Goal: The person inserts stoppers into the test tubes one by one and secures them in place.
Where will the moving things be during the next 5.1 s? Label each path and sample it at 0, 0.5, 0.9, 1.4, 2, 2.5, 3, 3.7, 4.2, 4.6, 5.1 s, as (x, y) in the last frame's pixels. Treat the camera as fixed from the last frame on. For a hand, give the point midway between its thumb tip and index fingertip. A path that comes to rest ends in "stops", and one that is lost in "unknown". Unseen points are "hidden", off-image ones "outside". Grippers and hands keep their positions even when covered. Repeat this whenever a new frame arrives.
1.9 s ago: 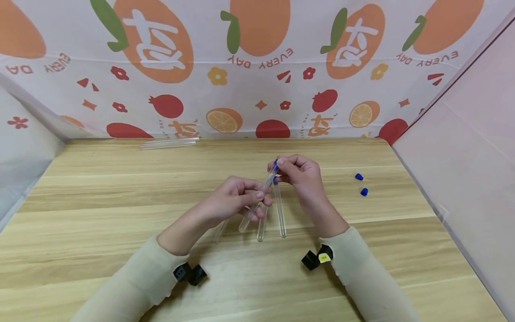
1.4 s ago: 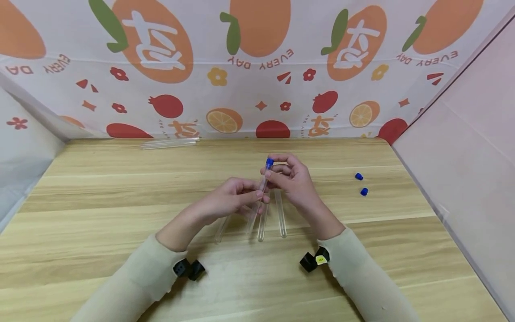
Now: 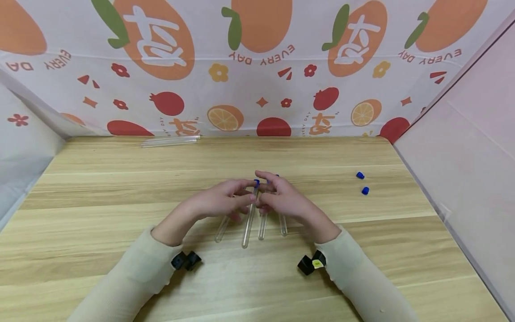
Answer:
clear test tube: (169, 143) (169, 143) (169, 143) (169, 143) (169, 143) (170, 141) (171, 142) (171, 147) (177, 146) (193, 150) (223, 156)
blue stopper: (365, 191) (365, 191) (365, 191) (365, 191) (365, 191) (365, 191) (365, 191) (367, 189) (369, 189) (369, 181) (356, 161)
blue stopper: (360, 175) (360, 175) (360, 175) (360, 175) (358, 181) (362, 186) stops
left hand: (242, 191) (241, 190) (238, 184) (182, 157) (149, 142) (149, 147) (150, 149) (149, 152) (155, 150) (178, 155) (210, 161)
right hand: (243, 184) (243, 185) (247, 180) (303, 160) (349, 169) (353, 193) (351, 191) (353, 194) (354, 193) (354, 183) (341, 161)

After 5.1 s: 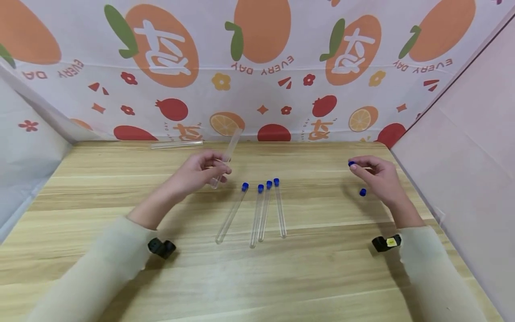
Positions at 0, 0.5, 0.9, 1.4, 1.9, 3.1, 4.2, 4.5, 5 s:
clear test tube: (226, 159) (241, 162) (247, 167) (258, 184) (269, 198) (267, 195) (261, 204) (257, 201) (256, 203)
blue stopper: (352, 164) (342, 144) (317, 153) (300, 163) (295, 166) (289, 163) (282, 174) (278, 172) (277, 175)
left hand: (213, 165) (230, 166) (235, 173) (245, 190) (254, 205) (257, 201) (253, 207) stops
right hand: (339, 165) (328, 139) (305, 149) (288, 157) (283, 160) (277, 163) (270, 172) (267, 170) (266, 175)

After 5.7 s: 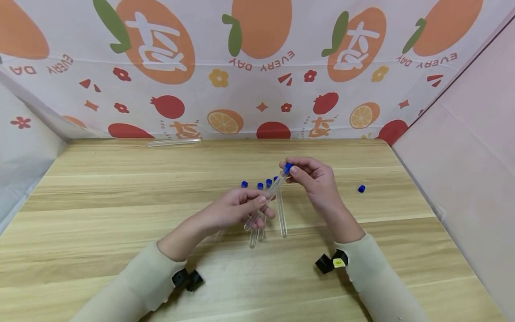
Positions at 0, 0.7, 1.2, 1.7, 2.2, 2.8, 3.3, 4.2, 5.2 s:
clear test tube: (266, 199) (266, 206) (267, 204) (264, 194) (271, 190) (294, 195) (299, 203) stops
blue stopper: (288, 168) (286, 173) (286, 170) (279, 160) (274, 155) (288, 162) (287, 174) stops
left hand: (257, 202) (258, 213) (258, 211) (255, 192) (259, 186) (281, 190) (286, 196) (247, 176) (168, 144)
right hand: (275, 164) (274, 172) (273, 169) (272, 163) (266, 174) (281, 176) (283, 187) (295, 178) (347, 183)

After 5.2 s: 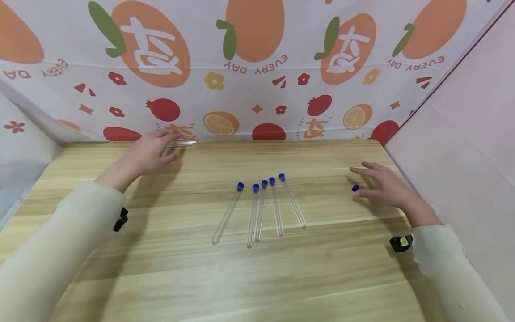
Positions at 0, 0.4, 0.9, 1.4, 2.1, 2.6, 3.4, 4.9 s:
clear test tube: (173, 143) (175, 145) (177, 146) (175, 152) (184, 155) (212, 172) (247, 183) (260, 203)
blue stopper: (356, 188) (356, 188) (356, 188) (356, 189) (352, 183) (336, 178) (300, 159) (286, 173)
left hand: (164, 146) (162, 148) (161, 150) (162, 156) (171, 157) (199, 173) (237, 181) (252, 199)
right hand: (341, 183) (345, 188) (343, 190) (342, 191) (338, 185) (320, 179) (282, 158) (269, 171)

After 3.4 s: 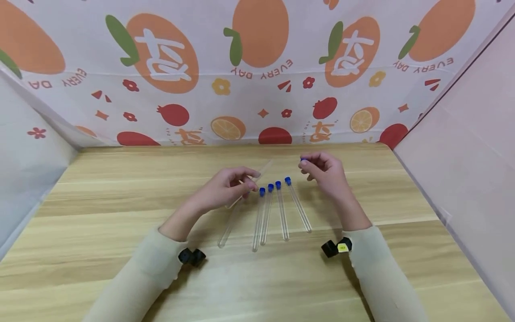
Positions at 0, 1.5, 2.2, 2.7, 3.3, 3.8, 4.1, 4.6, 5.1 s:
clear test tube: (251, 183) (263, 202) (263, 192) (262, 196) (263, 198) (261, 199) (261, 201) (261, 204) (264, 201)
blue stopper: (303, 160) (289, 173) (288, 164) (285, 170) (286, 171) (284, 172) (285, 174) (285, 179) (288, 176)
left hand: (242, 182) (256, 200) (255, 194) (256, 197) (257, 198) (257, 197) (257, 199) (257, 203) (262, 199)
right hand: (287, 160) (274, 173) (277, 163) (276, 170) (276, 172) (275, 175) (275, 176) (275, 180) (277, 174)

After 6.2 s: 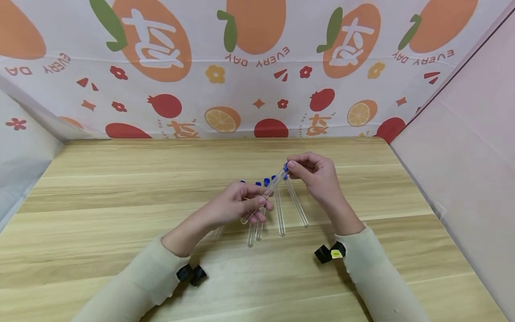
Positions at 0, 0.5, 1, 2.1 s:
clear test tube: (264, 195) (270, 195) (290, 192) (310, 194)
blue stopper: (286, 166) (282, 160) (292, 157) (289, 172)
left hand: (255, 198) (259, 193) (277, 187) (296, 187)
right hand: (273, 163) (270, 164) (282, 179) (296, 183)

